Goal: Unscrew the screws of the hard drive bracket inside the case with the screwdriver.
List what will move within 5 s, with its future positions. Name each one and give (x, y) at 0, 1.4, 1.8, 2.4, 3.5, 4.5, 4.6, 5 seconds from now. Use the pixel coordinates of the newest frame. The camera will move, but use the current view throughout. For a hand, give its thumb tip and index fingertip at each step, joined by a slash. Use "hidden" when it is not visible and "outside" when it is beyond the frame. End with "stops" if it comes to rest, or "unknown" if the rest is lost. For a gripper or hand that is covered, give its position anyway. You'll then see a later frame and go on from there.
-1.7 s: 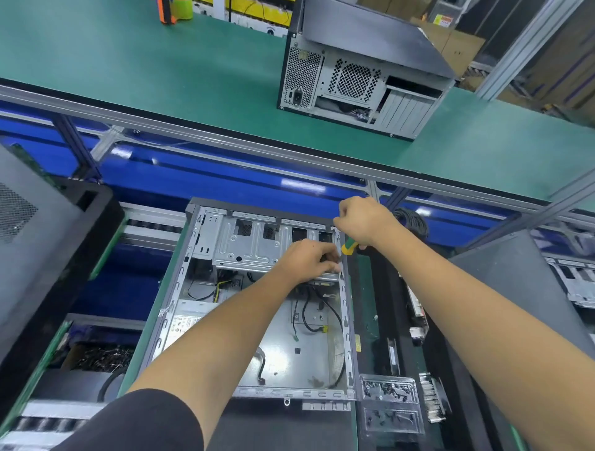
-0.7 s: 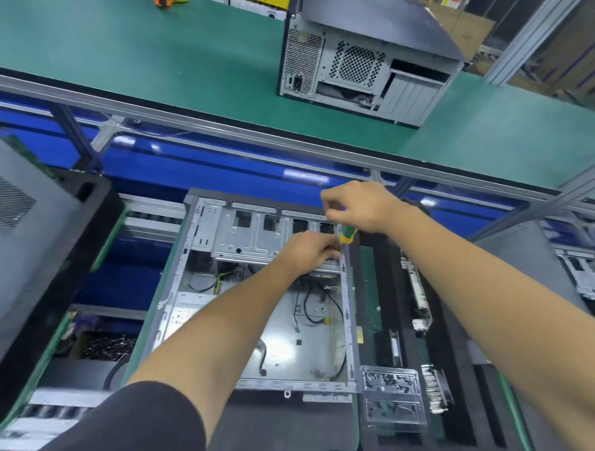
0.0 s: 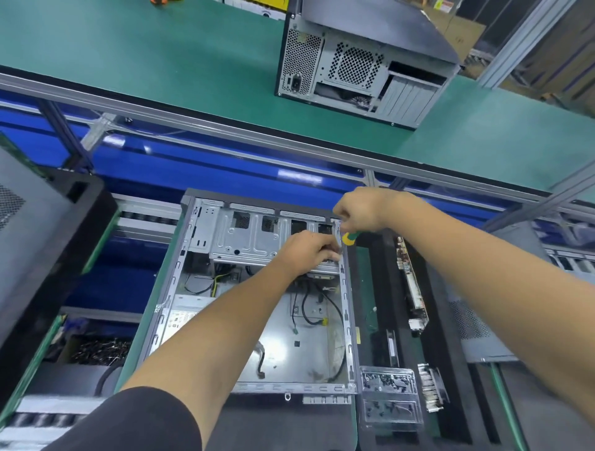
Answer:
green and yellow screwdriver: (349, 239) (344, 241) (336, 244) (345, 239) (348, 239) (350, 242) stops
right hand: (348, 225)/(358, 221) (347, 229)/(348, 225) (334, 246)/(330, 242) (344, 220)/(345, 224) (340, 221)/(346, 221) (353, 231)/(353, 234) (350, 228)/(351, 234) (353, 243)/(340, 242)

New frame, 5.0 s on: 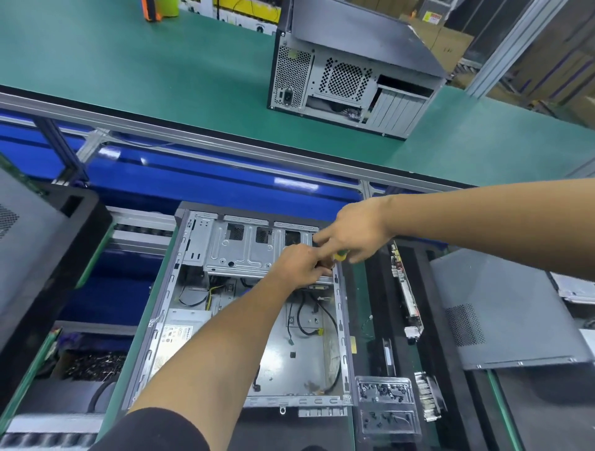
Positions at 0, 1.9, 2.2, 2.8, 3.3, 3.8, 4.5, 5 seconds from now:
right hand: (346, 254)/(333, 253) (339, 246)/(352, 249) (335, 241)/(327, 246) (355, 242)/(354, 256) (349, 222)/(358, 235) (361, 244)/(359, 237) (340, 232)/(353, 233) (352, 237)/(333, 254)

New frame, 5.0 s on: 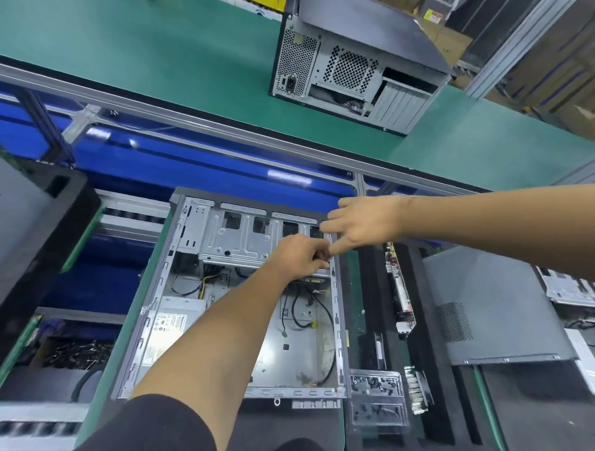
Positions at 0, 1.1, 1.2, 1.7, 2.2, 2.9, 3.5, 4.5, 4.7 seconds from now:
green and yellow screwdriver: hidden (338, 246) (340, 244) (340, 244) (328, 242) (339, 239) (350, 238) (359, 265) (353, 275)
left hand: (326, 264)/(323, 260) (314, 243)/(326, 247) (316, 244)/(324, 248) (317, 243)/(325, 246) (313, 243)/(319, 251) (319, 243)/(325, 248) (330, 252)/(329, 253) (319, 246)/(319, 245) (320, 248)/(319, 246)
right hand: (352, 230)/(333, 246) (359, 226)/(334, 239) (363, 232)/(343, 235) (340, 222)/(342, 228) (342, 237)/(320, 242) (340, 231)/(347, 225) (354, 229)/(364, 225) (373, 280)/(375, 276) (366, 289)/(367, 287)

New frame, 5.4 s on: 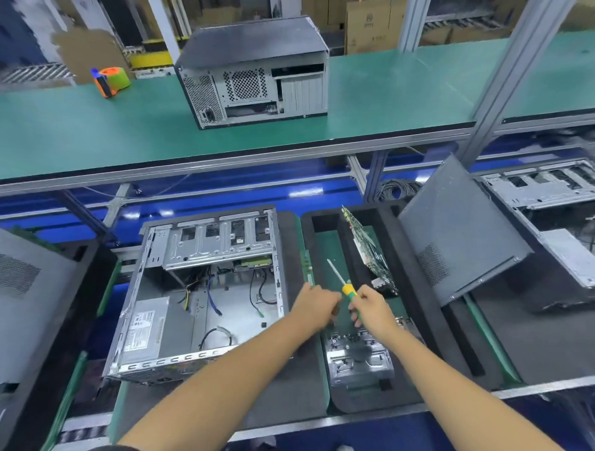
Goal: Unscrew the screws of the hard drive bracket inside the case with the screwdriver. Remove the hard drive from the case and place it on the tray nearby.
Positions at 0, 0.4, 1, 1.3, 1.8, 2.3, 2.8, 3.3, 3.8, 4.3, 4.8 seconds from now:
green and yellow screwdriver: (350, 291) (366, 311) (304, 276) (295, 273) (293, 275) (291, 275) (271, 276) (232, 288) (249, 281) (355, 294) (390, 289)
hard drive with green circuit board: (255, 263) (255, 263) (255, 263) (257, 263) (259, 261) (258, 280) (231, 301) (229, 308) (264, 270) (383, 298) (441, 307)
left hand: (332, 315)/(332, 308) (342, 342)/(341, 335) (238, 270)/(228, 279) (246, 254)/(235, 269) (246, 253)/(232, 265) (257, 292)/(246, 287) (229, 317)/(209, 284) (231, 315)/(234, 301) (259, 293)/(261, 292) (363, 301)/(371, 305) (423, 293)/(408, 294)
right hand: (349, 297)/(358, 307) (369, 325)/(372, 330) (291, 293)/(307, 291) (273, 294)/(295, 289) (274, 289)/(295, 286) (280, 284)/(291, 290) (271, 290)/(270, 285) (235, 296)/(238, 300) (260, 288)/(252, 286) (387, 289)/(387, 283) (479, 305)/(464, 298)

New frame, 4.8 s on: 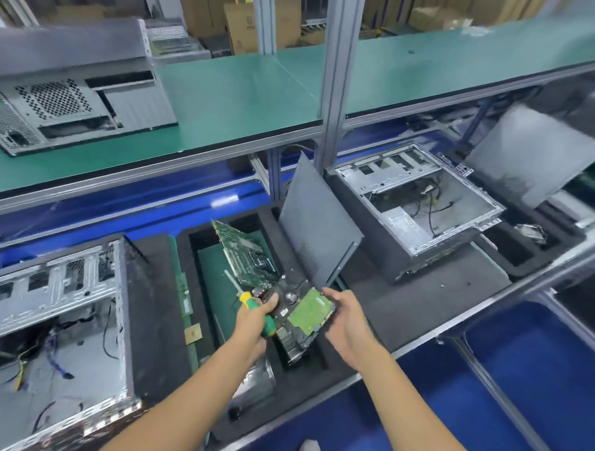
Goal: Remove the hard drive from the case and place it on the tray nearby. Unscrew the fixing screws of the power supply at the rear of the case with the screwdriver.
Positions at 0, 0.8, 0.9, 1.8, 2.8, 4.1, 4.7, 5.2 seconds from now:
green and yellow screwdriver: (249, 301) (284, 327) (285, 327) (238, 320) (71, 362) (69, 331) outside outside
hard drive with green circuit board: (299, 307) (340, 308) (338, 311) (338, 322) (338, 322) hidden hidden hidden
open grey computer case: (56, 344) (56, 344) (56, 344) (56, 344) (61, 347) (76, 311) stops
left hand: (281, 298)/(268, 302) (296, 333)/(297, 334) (298, 334)/(299, 335) (243, 316)/(248, 324) outside outside outside outside
right hand: (325, 298)/(315, 293) (350, 304)/(349, 293) (349, 309)/(345, 298) (248, 307)/(250, 305) (84, 382)/(76, 371) (87, 341)/(76, 338) outside outside

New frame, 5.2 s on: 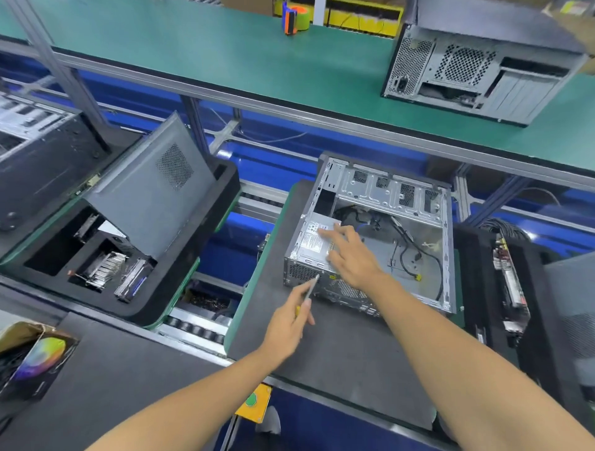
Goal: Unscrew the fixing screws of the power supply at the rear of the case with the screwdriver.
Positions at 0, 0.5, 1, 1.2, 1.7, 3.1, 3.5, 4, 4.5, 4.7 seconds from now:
green and yellow screwdriver: (301, 305) (304, 304) (309, 306) (310, 322) (310, 329) (304, 327) (305, 328) (306, 329) (306, 327) (313, 324)
left hand: (308, 299)/(313, 280) (313, 296)/(316, 274) (315, 296)/(319, 277) (316, 295)/(320, 279) (327, 297)/(317, 306) (318, 288)/(325, 279) (318, 289)/(324, 279) (319, 289)/(324, 279) (320, 290)/(322, 287) (322, 291)/(328, 291)

